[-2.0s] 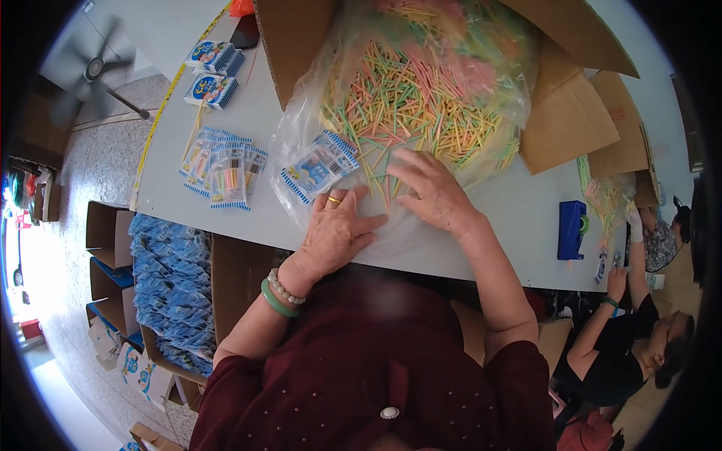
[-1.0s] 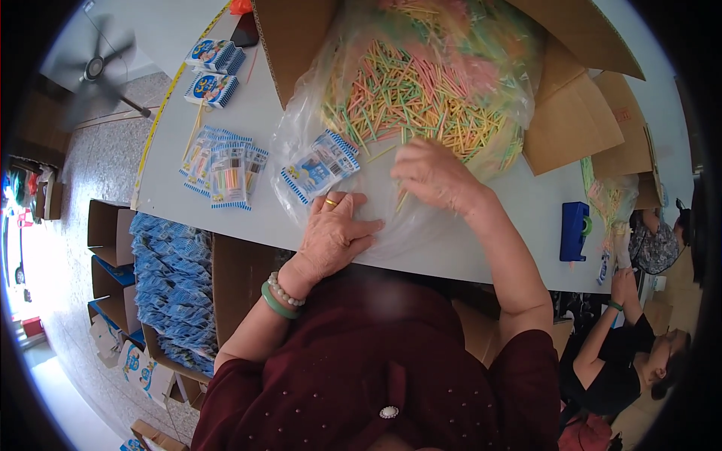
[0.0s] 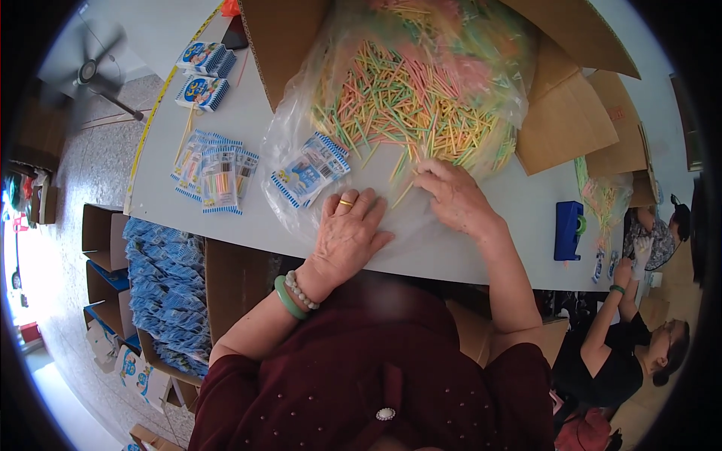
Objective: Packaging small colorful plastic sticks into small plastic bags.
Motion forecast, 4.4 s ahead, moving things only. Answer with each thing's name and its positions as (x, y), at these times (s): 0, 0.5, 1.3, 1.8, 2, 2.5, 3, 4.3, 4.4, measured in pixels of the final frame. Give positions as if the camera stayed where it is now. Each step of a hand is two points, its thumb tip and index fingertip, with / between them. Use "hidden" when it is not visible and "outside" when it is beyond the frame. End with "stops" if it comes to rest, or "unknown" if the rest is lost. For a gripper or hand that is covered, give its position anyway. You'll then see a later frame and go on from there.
bunch of colorful plastic sticks: hidden hidden hidden hidden hidden hidden (422, 93) (389, 160) (386, 166)
left hand: (387, 238)/(383, 204) (377, 235)/(383, 213) (375, 240)/(392, 226) (370, 240)/(392, 228) (370, 242)/(393, 229) (373, 239)/(393, 227) (381, 240)/(392, 223) (397, 160)/(401, 139) (385, 157)/(385, 149)
right hand: (432, 189)/(421, 181) (436, 184)/(431, 183) (426, 169)/(419, 166) (399, 141)/(397, 138) (402, 128)/(402, 119) (396, 119)/(395, 112) (408, 103)/(417, 94) (379, 161)/(382, 150) (373, 166)/(374, 153)

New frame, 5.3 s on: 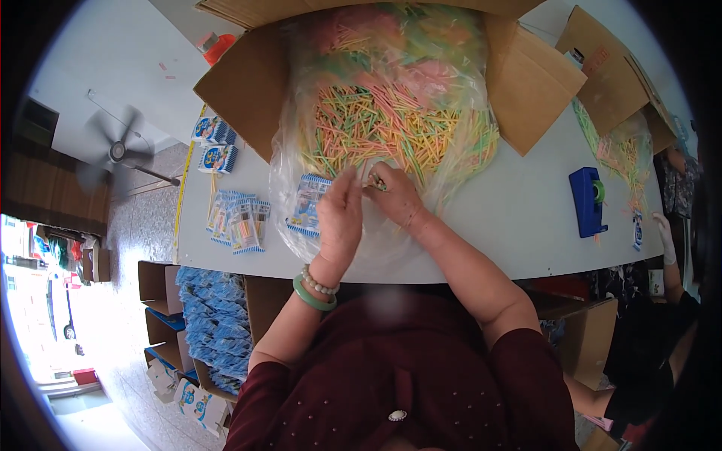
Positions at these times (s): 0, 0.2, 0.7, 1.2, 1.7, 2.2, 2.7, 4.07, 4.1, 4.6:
small blue-striped plastic bag: (308, 205) (308, 205) (308, 205) (310, 204) (300, 206) (292, 202) (340, 213) (368, 235) (369, 235) (376, 239)
bunch of colorful plastic sticks: (376, 185) (377, 186) (380, 187) (374, 183) (379, 177) (361, 185) (375, 198) (386, 190) (387, 190) (385, 200)
left hand: (356, 183)/(354, 172) (378, 196)/(379, 179) (323, 195)/(300, 189) (321, 199)/(295, 199) (294, 196)/(287, 200) (275, 187)/(276, 178) (341, 206)/(344, 211) (370, 226)/(366, 228) (371, 226)/(366, 228) (375, 232)/(376, 230)
right hand: (365, 192)/(370, 180) (365, 191)/(366, 183) (366, 187)/(371, 183) (367, 184)/(372, 180) (376, 177)/(382, 174) (348, 194)/(347, 173) (357, 202)/(363, 196) (397, 160)/(388, 169) (399, 160)/(390, 170) (393, 175)/(388, 183)

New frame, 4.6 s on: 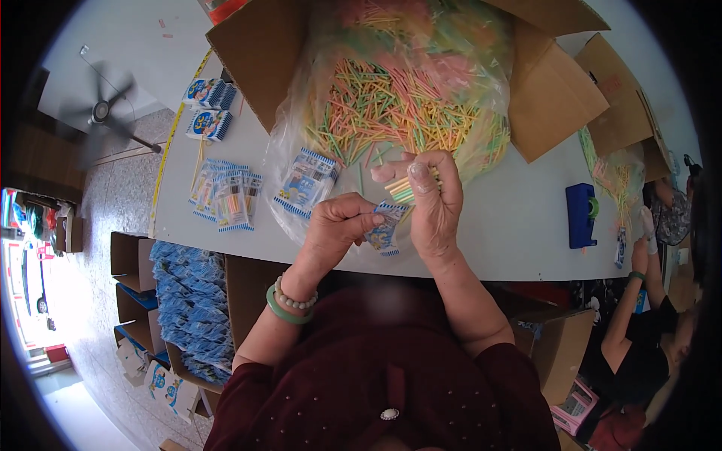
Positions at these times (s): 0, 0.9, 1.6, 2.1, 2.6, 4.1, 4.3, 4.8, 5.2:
small blue-striped plastic bag: (385, 228) (388, 231) (383, 226) (376, 211) (375, 199) (221, 191) stops
small blue-striped plastic bag: (307, 184) (307, 184) (307, 184) (307, 184) (307, 184) (307, 184) (312, 184) (315, 180) (289, 182)
bunch of colorful plastic sticks: (406, 188) (415, 198) (384, 220) (377, 207) (368, 203) hidden hidden (219, 195) (219, 195)
left hand: (382, 220)/(383, 218) (387, 225)/(385, 225) (386, 215)/(388, 213) (362, 201)/(374, 193) (369, 217)/(371, 209) (220, 182)/(209, 175) (255, 187)/(241, 174) (317, 193)/(314, 192) (291, 178)/(292, 171)
right hand: (422, 163)/(409, 170) (444, 164)/(427, 170) (395, 187)/(386, 188) (394, 208)/(390, 191) (396, 202)/(389, 189) (336, 166)/(347, 162) (337, 168)/(350, 166) (347, 183)/(352, 179) (415, 159)/(414, 156)

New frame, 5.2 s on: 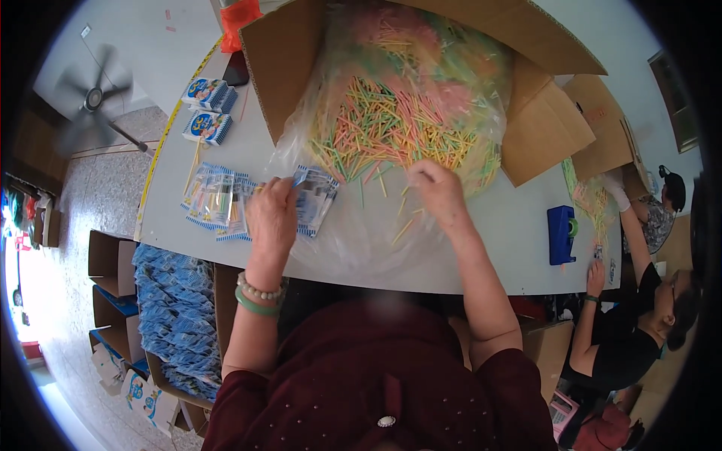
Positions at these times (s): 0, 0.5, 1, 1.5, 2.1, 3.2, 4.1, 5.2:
small blue-striped plastic bag: (291, 194) (284, 166) (358, 218) (343, 214) (377, 206) (341, 215) (370, 195) (364, 247)
bunch of colorful plastic sticks: hidden hidden hidden (415, 139) (370, 185) (444, 163) (376, 180) (383, 170)
left hand: (293, 190)/(293, 183) (275, 180)/(278, 172) (357, 218)/(364, 206) (348, 219)/(355, 208) (363, 208)/(366, 201) (339, 214)/(346, 205) (357, 193)/(364, 180) (351, 246)/(358, 237)
right hand: (413, 180)/(412, 177) (426, 123)/(428, 114) (423, 117)/(428, 108) (401, 149)/(399, 148) (369, 197)/(369, 188) (430, 171)/(430, 170) (360, 182)/(363, 176) (374, 170)/(379, 170)

